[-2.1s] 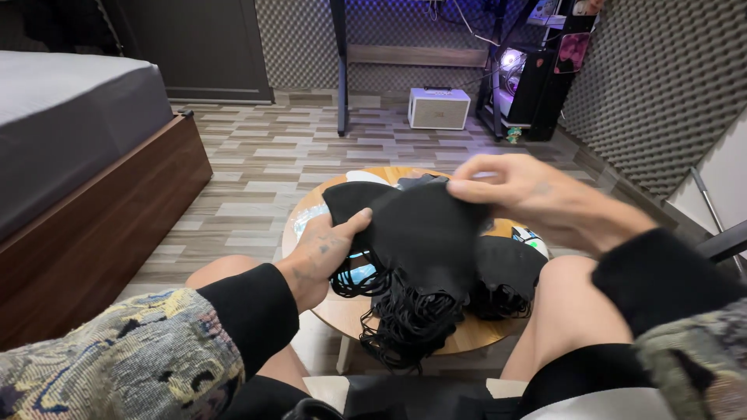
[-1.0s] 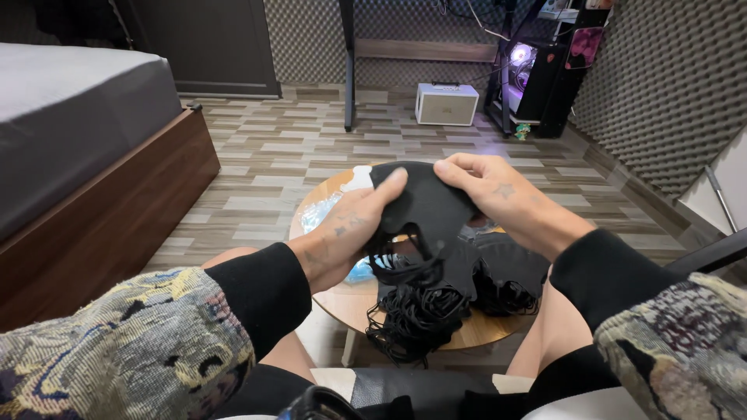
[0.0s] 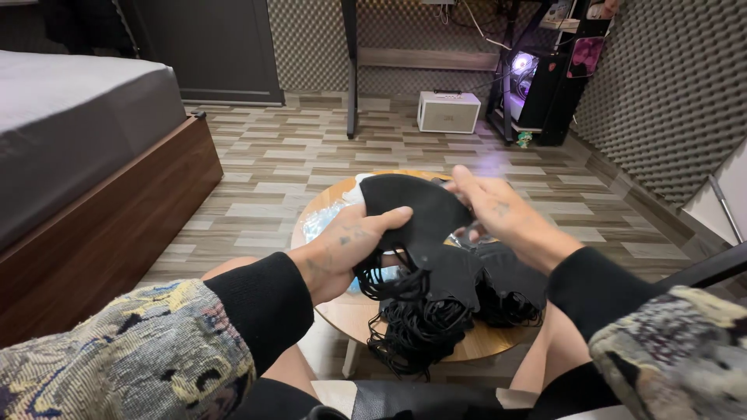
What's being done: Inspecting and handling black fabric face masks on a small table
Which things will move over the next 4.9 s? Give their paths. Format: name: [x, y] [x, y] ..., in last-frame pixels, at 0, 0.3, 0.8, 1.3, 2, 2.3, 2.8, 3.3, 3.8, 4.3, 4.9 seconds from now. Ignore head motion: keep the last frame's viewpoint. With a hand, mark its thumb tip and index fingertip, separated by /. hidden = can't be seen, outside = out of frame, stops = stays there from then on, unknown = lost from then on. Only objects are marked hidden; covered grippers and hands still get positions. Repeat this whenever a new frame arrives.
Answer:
stack of black face masks: [413, 217] [410, 213] [405, 213] [396, 210] [376, 207] [403, 226] [419, 223] [425, 225] [422, 219] [409, 218] [404, 218]
black face mask: hidden hidden [447, 266] [473, 232] [428, 238] [425, 225] [424, 218] hidden hidden hidden hidden
left hand: [419, 209]/[414, 217] [416, 204]/[411, 216] [409, 208]/[408, 218] [402, 200]/[400, 209] [405, 221]/[405, 232] [421, 229]/[418, 237] [421, 194]/[426, 221] [389, 167]/[396, 175] [380, 148]/[403, 173] [416, 209]/[411, 225] [407, 208]/[405, 225]
right hand: [451, 169]/[440, 194] [441, 268]/[446, 254] [450, 272]/[461, 244] [487, 207]/[488, 199] [443, 211]/[452, 210] [437, 202]/[447, 202] [437, 184]/[439, 187] [446, 194]/[441, 212] [446, 191]/[436, 210] [479, 177]/[451, 201] [444, 277]/[451, 257]

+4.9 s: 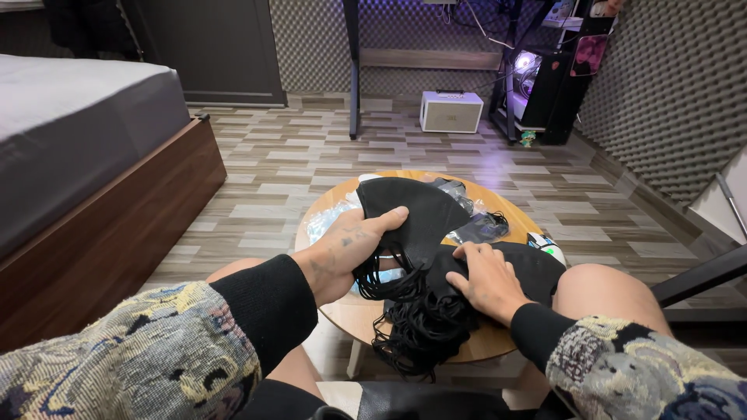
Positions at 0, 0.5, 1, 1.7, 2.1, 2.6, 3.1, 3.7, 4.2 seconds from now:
stack of black face masks: [411, 217] [410, 216] [407, 213] [385, 206] [404, 218] [424, 214] [431, 207] [427, 208] [401, 209]
black face mask: [448, 268] [452, 268] [463, 253] [452, 239] [423, 218] [431, 214] hidden hidden hidden
left hand: [414, 206]/[412, 223] [411, 207]/[409, 223] [409, 205]/[407, 218] [405, 213]/[403, 224] [422, 212]/[417, 222] [424, 187]/[430, 214] [396, 151]/[399, 150] [431, 163]/[446, 192] [409, 198]/[403, 210]
right hand: [450, 277]/[457, 257] [465, 258]/[469, 249] [476, 226]/[476, 220] [461, 200]/[464, 211] [436, 190]/[445, 189] [439, 173]/[434, 178] [449, 173]/[445, 193] [444, 170]/[437, 181] [462, 222]/[460, 229]

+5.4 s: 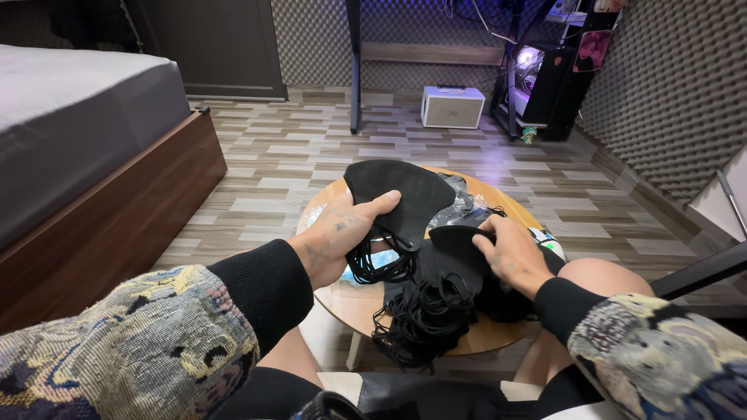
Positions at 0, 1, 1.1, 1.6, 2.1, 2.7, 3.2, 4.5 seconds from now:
stack of black face masks: [399, 203] [407, 205] [407, 205] [419, 203] [431, 194] [428, 192] [408, 196] [404, 199]
black face mask: [458, 252] [425, 197] [422, 197] [427, 199] hidden hidden hidden hidden
left hand: [407, 189]/[399, 206] [424, 203]/[419, 212] [425, 205]/[420, 213] [425, 168]/[428, 198] [402, 134]/[410, 144] [413, 140]/[437, 174] [411, 185]/[406, 200] [405, 190]/[400, 204]
right hand: [475, 239]/[479, 233] [442, 168]/[450, 167] [439, 170]/[447, 171] [441, 166]/[452, 161] [453, 162]/[452, 183] [452, 159]/[444, 175] [469, 197]/[460, 214] [465, 234]/[465, 234]

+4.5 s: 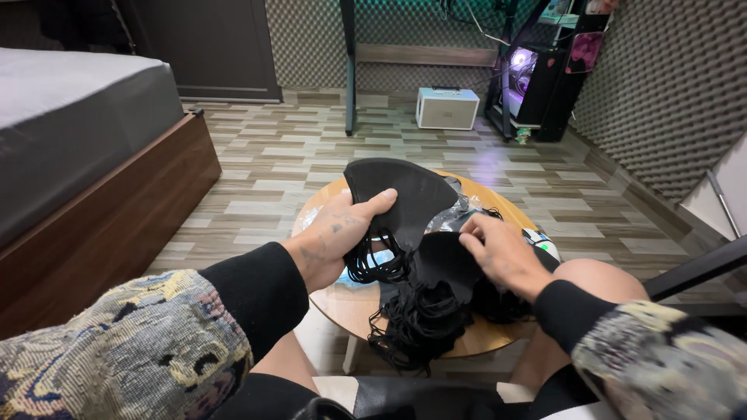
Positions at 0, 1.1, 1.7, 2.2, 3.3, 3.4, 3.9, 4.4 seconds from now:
stack of black face masks: [399, 201] [380, 200] [415, 209] [421, 208] [422, 205] [422, 209] [483, 221] [465, 215]
black face mask: [446, 259] [423, 210] [424, 207] hidden hidden hidden hidden hidden
left hand: [400, 192]/[395, 206] [414, 201]/[413, 216] [430, 178]/[428, 208] [389, 151]/[387, 153] [411, 191]/[396, 194] [412, 201]/[399, 203] [319, 232]/[300, 231] [288, 257]/[289, 248]
right hand: [460, 236]/[461, 235] [435, 182]/[442, 183] [432, 176]/[441, 166] [436, 176]/[427, 198] [422, 184]/[420, 196] [426, 194]/[428, 209] [490, 204]/[488, 218] [472, 199]/[467, 215]

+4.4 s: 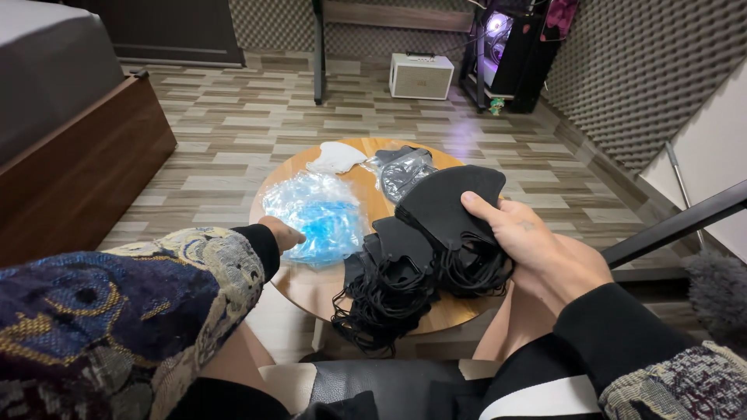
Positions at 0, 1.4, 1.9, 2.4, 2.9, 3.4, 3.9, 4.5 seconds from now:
stack of black face masks: [453, 210] [433, 251] [436, 249] [460, 178] [447, 198] [431, 238] [419, 252] [435, 222]
clear plastic bag: hidden [352, 227] [355, 208] [384, 232] [379, 262] [387, 263] [392, 256] [408, 217]
left hand: [277, 251]/[279, 242] [364, 206]/[362, 210] [352, 203]/[352, 202] [370, 220]/[365, 213] [388, 232]/[387, 224] [397, 231]/[395, 222] [398, 229]/[396, 225] [375, 162]/[346, 164]
right hand: [459, 194]/[455, 210] [440, 232]/[445, 245] [436, 234]/[438, 238] [462, 159]/[466, 154] [444, 191]/[435, 189] [422, 232]/[416, 231] [444, 232]/[437, 234] [458, 216]/[454, 223]

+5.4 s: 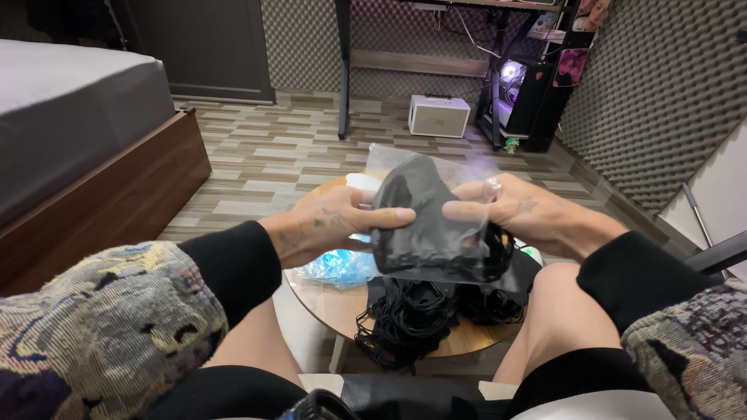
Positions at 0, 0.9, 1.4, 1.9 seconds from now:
stack of black face masks: [427, 219] [378, 175] [418, 174] [409, 194]
clear plastic bag: [427, 217] [378, 170] [412, 165] [407, 182]
left hand: [418, 219]/[414, 221] [374, 176]/[371, 182] [410, 154]/[402, 164] [385, 171]/[383, 177]
right hand: [440, 213]/[445, 220] [499, 208]/[481, 218] [461, 183]/[456, 187] [461, 193]/[451, 211]

